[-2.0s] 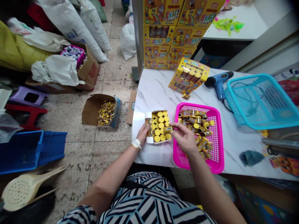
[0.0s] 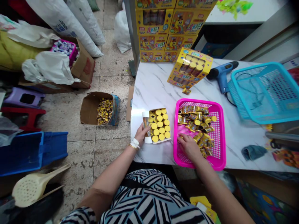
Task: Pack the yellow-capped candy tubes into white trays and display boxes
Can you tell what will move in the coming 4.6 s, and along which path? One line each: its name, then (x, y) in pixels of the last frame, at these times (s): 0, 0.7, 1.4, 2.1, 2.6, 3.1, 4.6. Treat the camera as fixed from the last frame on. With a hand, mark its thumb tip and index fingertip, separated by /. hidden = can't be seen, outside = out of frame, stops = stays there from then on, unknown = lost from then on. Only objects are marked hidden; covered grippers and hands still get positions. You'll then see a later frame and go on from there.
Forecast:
yellow display box of candy tubes: (158, 125) (156, 123) (155, 128) (158, 126) (158, 126) (155, 126) (149, 139)
yellow-capped candy tube: (180, 139) (152, 126) hidden hidden hidden hidden hidden
yellow-capped candy tube: hidden hidden hidden (183, 142) (171, 114) (157, 113) hidden
left hand: (150, 127)/(150, 122) (150, 127)/(150, 122) (150, 128)/(150, 122) (149, 126)/(149, 122) (149, 126)/(149, 122) (149, 126)/(149, 121) (135, 142)/(132, 132)
right hand: (179, 142)/(176, 138) (153, 128)/(148, 123) (152, 122)/(152, 120) (183, 135)/(183, 134) (168, 117)/(173, 109) (156, 120)/(157, 112) (167, 136)/(163, 130)

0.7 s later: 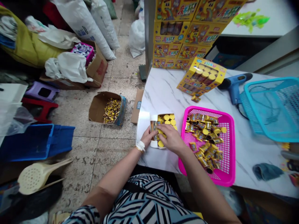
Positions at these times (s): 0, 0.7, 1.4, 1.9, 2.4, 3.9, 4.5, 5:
yellow display box of candy tubes: (164, 128) (162, 132) (165, 131) (165, 130) (162, 130) (155, 143) (156, 142) (155, 146)
yellow-capped candy tube: hidden hidden (190, 150) (180, 120) (166, 118) hidden hidden hidden
left hand: (158, 130)/(157, 125) (157, 131)/(157, 126) (156, 129)/(156, 125) (156, 130)/(156, 125) (156, 130)/(156, 125) (140, 144)/(138, 134) (146, 147)/(152, 121) (139, 147)/(149, 128)
right hand: (160, 132)/(156, 126) (160, 125)/(160, 124) (189, 143)/(190, 141) (178, 122)/(183, 115) (165, 124)/(166, 116) (174, 142)/(170, 135) (174, 143)/(169, 136) (169, 157)/(171, 149)

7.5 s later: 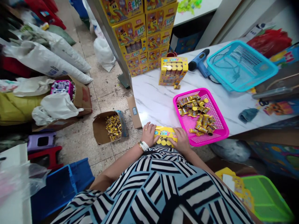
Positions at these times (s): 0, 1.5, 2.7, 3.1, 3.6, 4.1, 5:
left hand: (160, 136)/(157, 126) (163, 135)/(164, 130) (160, 128)/(160, 131) (161, 128)/(162, 129) (161, 129)/(162, 129) (160, 130)/(162, 128) (176, 135)/(175, 134)
right hand: (170, 138)/(173, 128) (172, 134)/(172, 131) (176, 135)/(178, 131) (176, 135)/(176, 131) (175, 135)/(175, 131) (177, 133)/(176, 130) (182, 134)/(181, 131)

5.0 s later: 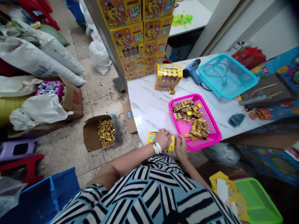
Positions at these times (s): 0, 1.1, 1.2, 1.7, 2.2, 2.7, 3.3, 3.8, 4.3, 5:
yellow display box of candy tubes: (161, 142) (163, 145) (163, 145) (161, 145) (161, 146) (155, 144) (149, 105) (148, 104) (139, 85) (145, 79)
left hand: (172, 141)/(171, 139) (167, 139)/(164, 135) (160, 136)/(158, 132) (151, 135)/(152, 133) (152, 134)/(154, 132) (151, 129)/(152, 132) (145, 118)/(141, 113) stops
right hand: (178, 139)/(177, 136) (172, 136)/(171, 137) (173, 137)/(172, 138) (173, 142)/(171, 140) (174, 142)/(173, 137) (158, 154)/(157, 135) (150, 110)/(150, 92) (144, 106)/(146, 90) (142, 88)/(131, 76) (182, 144)/(184, 138)

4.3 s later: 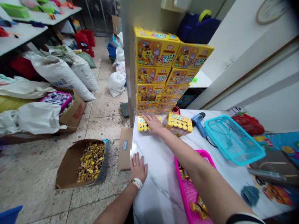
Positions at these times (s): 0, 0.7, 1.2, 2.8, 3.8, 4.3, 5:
yellow display box of candy tubes: (149, 124) (154, 120) stops
left hand: (145, 165)/(143, 157) (147, 164)/(143, 155) (166, 205)/(160, 190) outside unknown
right hand: (151, 131)/(144, 117) outside/(192, 216) outside/(196, 217) unknown

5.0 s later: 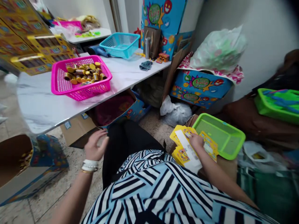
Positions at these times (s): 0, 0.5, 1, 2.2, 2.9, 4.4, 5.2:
empty yellow and white folding carton: (199, 144) (172, 105) (132, 135) (106, 140) (115, 147) (128, 141) (121, 145)
left hand: (108, 138)/(108, 134) (138, 123)/(135, 116) (121, 129)/(112, 129) (119, 134)/(116, 141) (97, 115)/(98, 114) (131, 155)/(135, 144) (108, 147)/(106, 138)
right hand: (190, 137)/(190, 138) (189, 107)/(191, 104) (149, 122)/(149, 121) (126, 143)/(113, 142) (127, 132)/(131, 132) (141, 131)/(137, 124) (136, 139)/(132, 128)

